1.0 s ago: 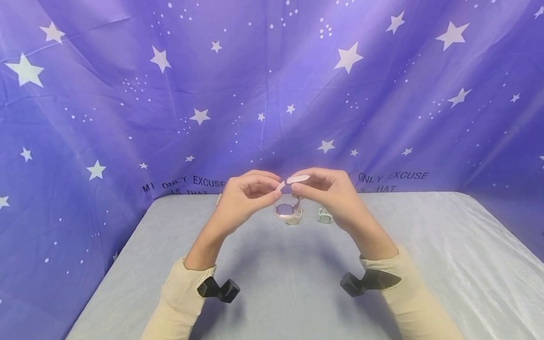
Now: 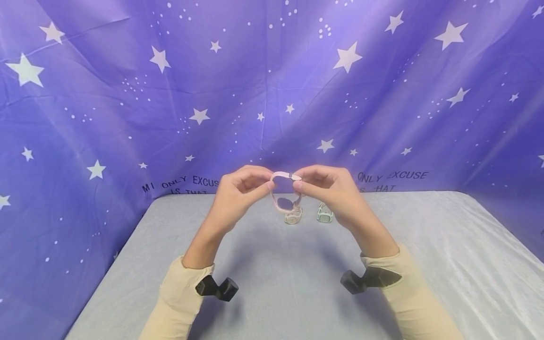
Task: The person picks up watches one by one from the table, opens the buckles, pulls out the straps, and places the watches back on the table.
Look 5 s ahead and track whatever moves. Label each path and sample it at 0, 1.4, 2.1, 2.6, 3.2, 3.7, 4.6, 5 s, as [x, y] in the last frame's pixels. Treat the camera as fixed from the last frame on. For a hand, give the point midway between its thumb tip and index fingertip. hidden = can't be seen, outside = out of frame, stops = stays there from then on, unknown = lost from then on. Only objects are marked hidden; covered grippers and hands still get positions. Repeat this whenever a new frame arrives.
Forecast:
pink wristwatch: [286, 195] [283, 196] [271, 202] [264, 204] [259, 211] [257, 213] stops
left hand: [277, 183] [268, 175] [262, 180] [257, 189] [252, 195] [251, 200] [249, 203] [246, 201]
right hand: [298, 184] [305, 170] [288, 181] [280, 184] [272, 195] [273, 196] [270, 198] [268, 203]

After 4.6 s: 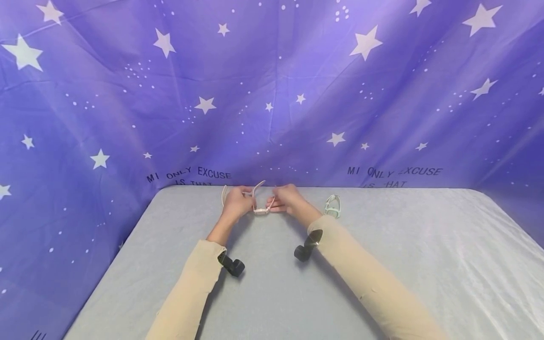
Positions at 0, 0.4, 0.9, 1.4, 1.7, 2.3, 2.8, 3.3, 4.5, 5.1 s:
pink wristwatch: [262, 208] [260, 208] [260, 207] [261, 207] [261, 208] [259, 207] [258, 207] [258, 207] [260, 196] [260, 196]
left hand: [255, 197] [251, 195] [252, 197] [255, 200] [255, 200] [252, 199] [252, 197] [257, 189] [295, 201] [299, 206]
right hand: [277, 192] [274, 197] [273, 198] [271, 202] [272, 203] [270, 201] [269, 201] [275, 191] [306, 196] [309, 204]

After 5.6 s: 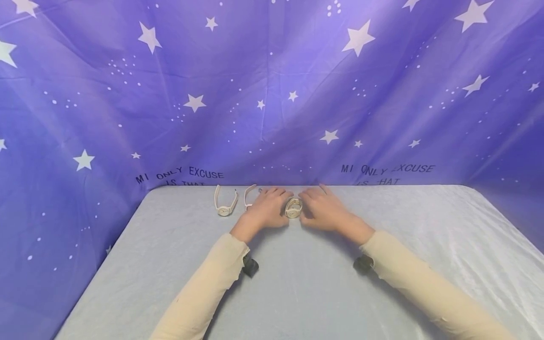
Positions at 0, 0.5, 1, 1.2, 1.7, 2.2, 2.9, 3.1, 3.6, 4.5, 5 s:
beige wristwatch: [293, 208] [292, 208] [291, 208] [292, 208] [290, 195] [289, 183] [301, 190] [302, 193] [304, 206] [306, 210] [312, 217]
left hand: [293, 206] [294, 208] [292, 210] [292, 211] [290, 198] [287, 183] [289, 186] [289, 187] [289, 189] stops
right hand: [304, 206] [304, 208] [304, 212] [304, 211] [302, 196] [303, 183] [304, 188] [302, 189] [302, 194] stops

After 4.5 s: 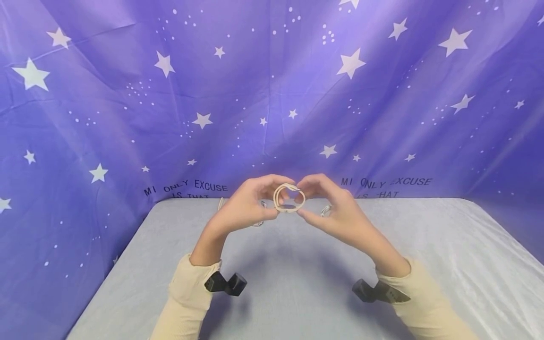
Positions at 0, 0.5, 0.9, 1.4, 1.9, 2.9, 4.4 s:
beige wristwatch: [289, 197] [288, 200] [293, 201] [294, 199] [295, 201] [296, 201] [298, 204]
left hand: [290, 199] [291, 201] [296, 203] [297, 196] [298, 198] [301, 200] [302, 202]
right hand: [302, 202] [300, 203] [308, 193] [310, 193] [307, 191] [303, 195] [307, 198]

